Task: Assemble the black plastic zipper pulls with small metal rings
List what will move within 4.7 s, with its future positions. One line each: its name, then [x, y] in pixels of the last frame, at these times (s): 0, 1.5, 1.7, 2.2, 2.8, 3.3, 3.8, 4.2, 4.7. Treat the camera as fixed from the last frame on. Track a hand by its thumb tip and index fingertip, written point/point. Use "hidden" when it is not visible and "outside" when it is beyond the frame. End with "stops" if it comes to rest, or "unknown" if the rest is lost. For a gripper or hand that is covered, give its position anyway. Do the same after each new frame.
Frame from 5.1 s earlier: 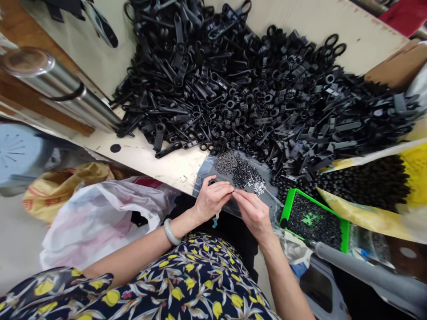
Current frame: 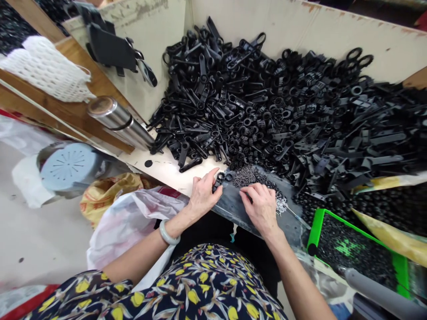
left hand: [219, 186]/[219, 170] [240, 195]/[240, 194] [243, 192]/[241, 192] [239, 195]/[239, 196] [244, 192]/[244, 195] [245, 191]/[241, 201] [245, 193]/[243, 201] [245, 196]/[244, 204] [245, 198]/[245, 206]
right hand: [242, 192]/[241, 192] [253, 198]/[252, 199] [251, 195]/[251, 196] [255, 203]/[256, 203] [250, 193]/[249, 191] [247, 190]/[245, 188] [251, 198]/[248, 196] [248, 201]/[245, 198] [249, 203]/[246, 202]

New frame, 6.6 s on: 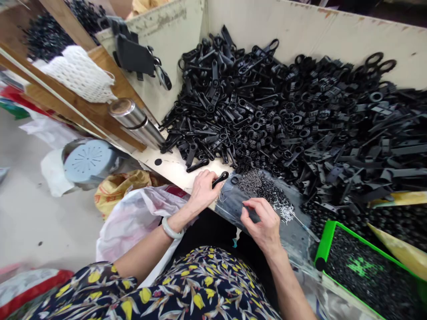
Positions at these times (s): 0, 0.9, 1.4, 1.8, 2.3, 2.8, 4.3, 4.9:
black plastic zipper pull: [220, 180] [230, 210] [232, 215] [232, 216] [233, 215] [232, 216] [233, 214] [230, 216]
left hand: [219, 181]/[216, 183] [235, 225]/[237, 217] [233, 231]/[236, 222] [233, 229]/[235, 220] [234, 230]/[237, 219] [233, 229]/[236, 220] [236, 231]/[236, 221] [237, 219]/[234, 217]
right hand: [246, 208]/[243, 204] [238, 213]/[234, 209] [239, 220]/[235, 215] [238, 221]/[234, 217] [239, 224]/[235, 218] [239, 224]/[234, 218] [240, 218]/[236, 221] [245, 220]/[239, 216]

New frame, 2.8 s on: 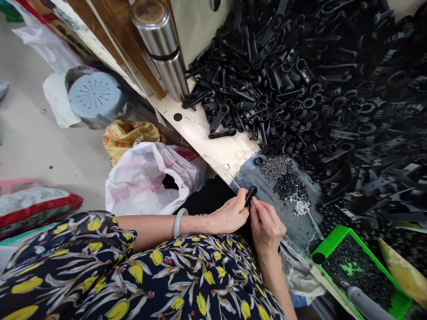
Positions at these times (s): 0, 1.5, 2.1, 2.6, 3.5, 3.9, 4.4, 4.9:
black plastic zipper pull: [250, 196] [251, 196] [256, 200] [281, 200] [282, 191] [277, 194] [280, 192] [284, 198]
left hand: [247, 209]/[252, 201] [250, 212]/[252, 203] [260, 203]/[253, 199] [286, 204]/[275, 192] [279, 192]/[281, 183] [284, 196]/[281, 188] [283, 195]/[281, 184] [287, 200]/[286, 195]
right hand: [254, 206]/[251, 199] [255, 201]/[250, 202] [265, 205]/[258, 200] [341, 191]/[338, 189] [330, 200]/[315, 191] [275, 195]/[283, 187] [275, 212]/[285, 197] [276, 209]/[277, 197]

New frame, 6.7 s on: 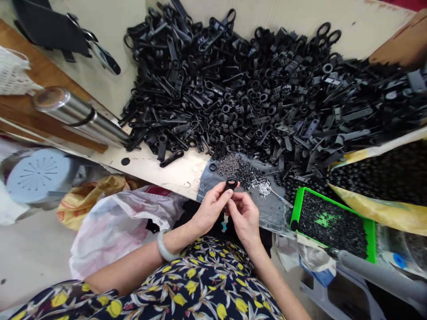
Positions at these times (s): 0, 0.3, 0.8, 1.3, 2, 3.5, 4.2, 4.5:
black plastic zipper pull: [230, 189] [221, 187] [222, 196] [206, 192] [227, 195] [232, 198] stops
left hand: [233, 190]/[238, 184] [227, 191]/[232, 189] [224, 209]/[231, 199] [210, 199]/[217, 199] [228, 198]/[234, 194] [235, 197]/[238, 196] [237, 199]/[241, 197] [238, 199]/[242, 195]
right hand: [228, 199]/[227, 198] [235, 199]/[235, 191] [217, 201]/[214, 191] [228, 198]/[217, 183] [252, 188]/[251, 183] [233, 195]/[236, 198] [251, 200]/[249, 194] [269, 198]/[266, 200]

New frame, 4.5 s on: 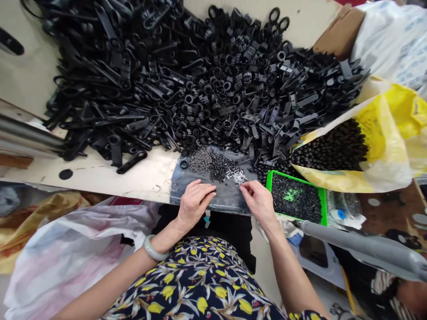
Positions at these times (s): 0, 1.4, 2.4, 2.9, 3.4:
grey electric screwdriver: [370, 248] [370, 248] [370, 248] [370, 248] [374, 236]
black plastic zipper pull: [209, 192] [206, 194] [205, 196] [213, 201] [212, 194]
right hand: [243, 187]/[242, 188] [240, 185]/[240, 188] [211, 191]/[211, 187] [315, 261]/[318, 250] [313, 214]/[336, 195]

